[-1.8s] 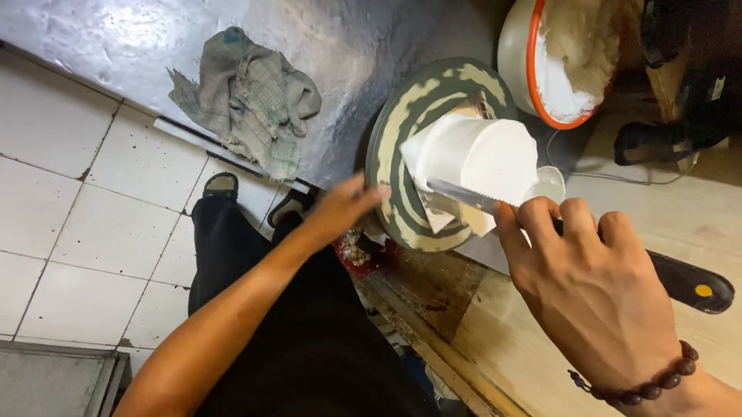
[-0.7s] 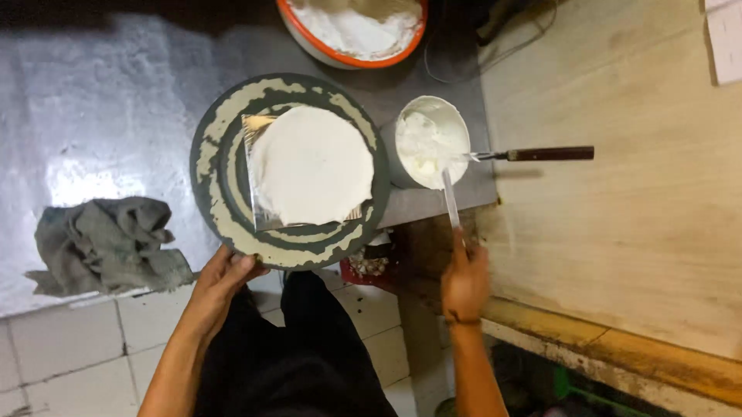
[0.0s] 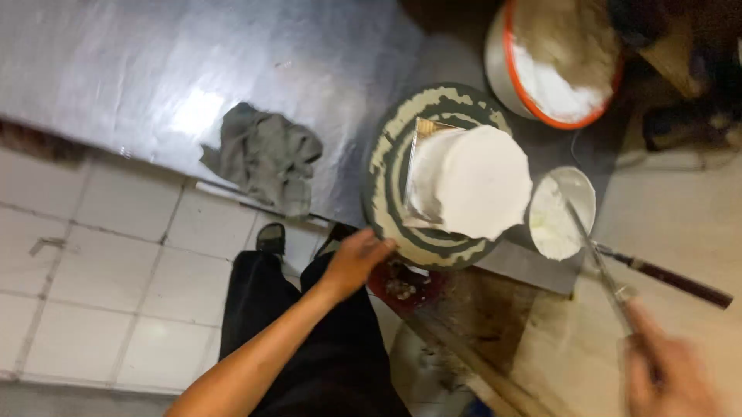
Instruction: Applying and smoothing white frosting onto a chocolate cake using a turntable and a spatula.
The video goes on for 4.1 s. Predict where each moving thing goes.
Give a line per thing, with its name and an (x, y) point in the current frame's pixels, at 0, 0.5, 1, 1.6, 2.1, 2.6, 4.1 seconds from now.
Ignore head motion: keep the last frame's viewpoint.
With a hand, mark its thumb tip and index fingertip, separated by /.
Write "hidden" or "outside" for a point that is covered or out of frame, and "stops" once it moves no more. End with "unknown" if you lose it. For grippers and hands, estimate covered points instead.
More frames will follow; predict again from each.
green cake turntable: (443, 176) (435, 167) (429, 162) (435, 161) (439, 171) (449, 192) (442, 158)
white frosted cake on foil board: (471, 182) (468, 172) (464, 165) (467, 161) (474, 177) (475, 196) (478, 162)
black-handled serrated frosting spatula: (614, 290) (580, 232) (550, 182) (540, 226) (528, 279) (572, 300) (550, 188)
left hand: (388, 243)/(390, 241) (397, 242)/(400, 229) (384, 227)/(389, 222) (374, 201)/(374, 185) (394, 244)/(396, 213) (386, 240)/(387, 217) (403, 230)/(408, 215)

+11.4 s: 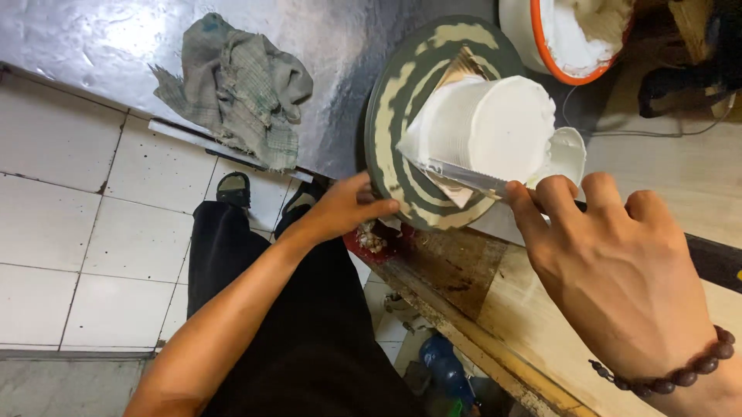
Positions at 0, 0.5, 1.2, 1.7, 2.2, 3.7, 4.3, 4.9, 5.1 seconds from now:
green cake turntable: (448, 123) (449, 129) (449, 122) (431, 122) (416, 102) (420, 98) (435, 93) (436, 96) (445, 99)
white frosted cake on foil board: (487, 130) (486, 136) (485, 135) (453, 124) (426, 84) (431, 82) (448, 82) (449, 89) (454, 92)
black-handled serrated frosting spatula: hidden hidden (539, 238) (517, 286) (515, 256) (488, 269) (481, 237) (488, 233) (489, 233)
left hand: (393, 200)/(398, 172) (395, 206)/(400, 181) (353, 157)/(361, 141) (345, 175)/(331, 125) (327, 186)/(311, 142) (352, 163)/(349, 152) (345, 149)/(339, 131) (350, 135)/(341, 110) (359, 124)/(345, 96)

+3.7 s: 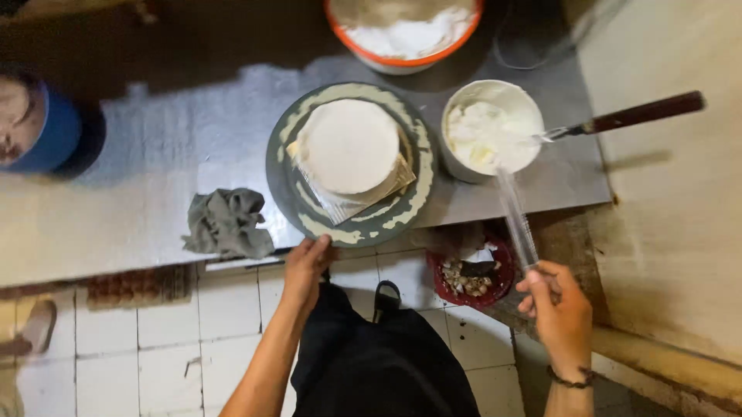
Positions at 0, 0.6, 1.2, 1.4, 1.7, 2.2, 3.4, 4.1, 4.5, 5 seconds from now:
green cake turntable: (351, 164) (355, 154) (355, 155) (357, 153) (356, 155) (357, 154) (361, 153) (358, 151) (344, 156) (353, 158)
black-handled serrated frosting spatula: (524, 246) (428, 222) (430, 214) (433, 214) (436, 214) (439, 213) (443, 213) (486, 210) (536, 238) (501, 196)
left hand: (321, 237)/(328, 232) (300, 232)/(311, 224) (290, 222)/(300, 211) (279, 213)/(289, 203) (281, 214)/(282, 200) (280, 213)/(279, 198) (295, 227)/(289, 208) (299, 233)/(297, 216) (314, 240)/(323, 226) (322, 239)/(333, 231)
right hand: (532, 274)/(533, 266) (448, 230)/(449, 222) (443, 220)/(444, 213) (446, 219)/(447, 214) (449, 219)/(451, 213) (450, 219)/(450, 211) (453, 218)/(454, 210) (497, 218)/(501, 210) (549, 246)/(544, 244) (517, 215)/(517, 204)

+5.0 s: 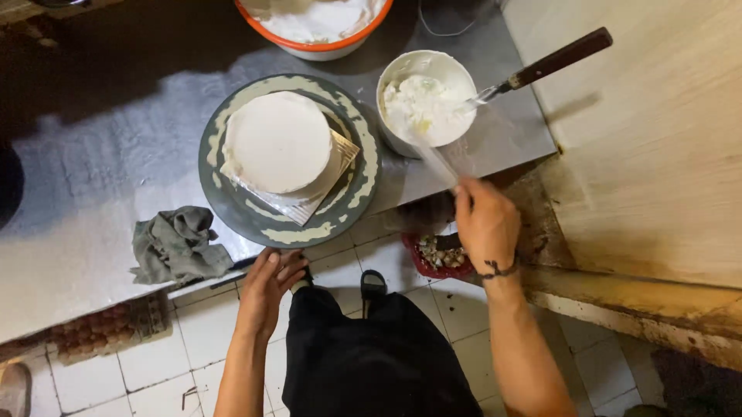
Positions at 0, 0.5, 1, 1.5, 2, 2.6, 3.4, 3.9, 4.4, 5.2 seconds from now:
green cake turntable: (290, 161) (277, 151) (281, 150) (278, 149) (276, 147) (275, 147) (276, 147) (272, 144) (272, 146) (285, 149)
white frosted cake on foil board: (278, 145) (268, 135) (273, 132) (270, 133) (269, 130) (270, 129) (276, 128) (272, 125) (272, 123) (285, 129)
black-handled serrated frosting spatula: (445, 171) (443, 206) (376, 166) (371, 201) (363, 218) (356, 222) (358, 225) (351, 223) (349, 229) (445, 203)
left hand: (274, 254)/(286, 241) (226, 220)/(233, 215) (216, 213)/(220, 201) (265, 237)/(272, 234) (259, 230)/(269, 232) (277, 233)/(289, 236) (270, 230)/(281, 234) (285, 232)/(299, 233) (297, 230)/(310, 230) (259, 228)/(270, 226)
right hand: (464, 187)/(462, 177) (459, 236)/(457, 213) (390, 180)/(393, 168) (387, 216)/(393, 208) (380, 232)/(386, 223) (374, 238)/(381, 228) (374, 242)/(381, 231) (368, 241)/(374, 232) (369, 245)/(373, 234) (465, 258)/(462, 221)

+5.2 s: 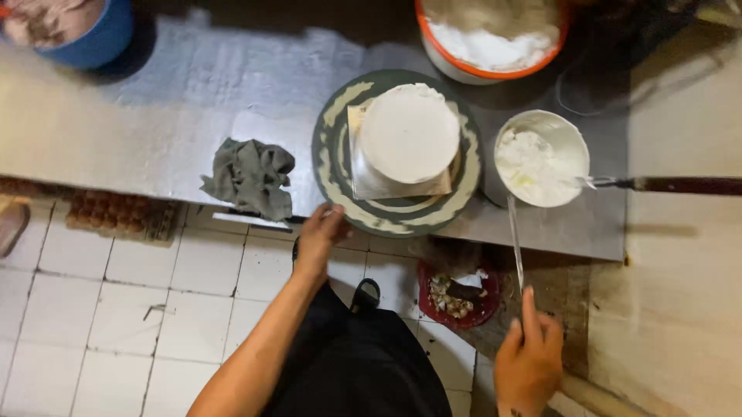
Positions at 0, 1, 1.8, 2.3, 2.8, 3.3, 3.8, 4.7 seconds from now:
green cake turntable: (398, 153) (386, 153) (367, 145) (387, 155) (383, 154) (384, 156) (360, 142) (380, 153)
white frosted cake on foil board: (407, 137) (394, 137) (371, 130) (393, 143) (389, 142) (392, 144) (364, 129) (386, 140)
black-handled serrated frosting spatula: (518, 264) (441, 159) (534, 255) (467, 174) (443, 162) (415, 201) (533, 239) (446, 169)
left hand: (343, 209)/(349, 211) (338, 213)/(347, 212) (314, 202)/(319, 200) (322, 202)/(330, 198) (319, 201)/(328, 196) (321, 204)/(330, 204) (306, 202)/(310, 206) (316, 197)/(324, 190)
right hand: (516, 321)/(530, 287) (447, 225)/(453, 187) (531, 307)/(542, 264) (476, 234)/(480, 195) (450, 222)/(456, 183) (442, 247)/(441, 209) (528, 285)/(538, 245) (454, 229)/(457, 188)

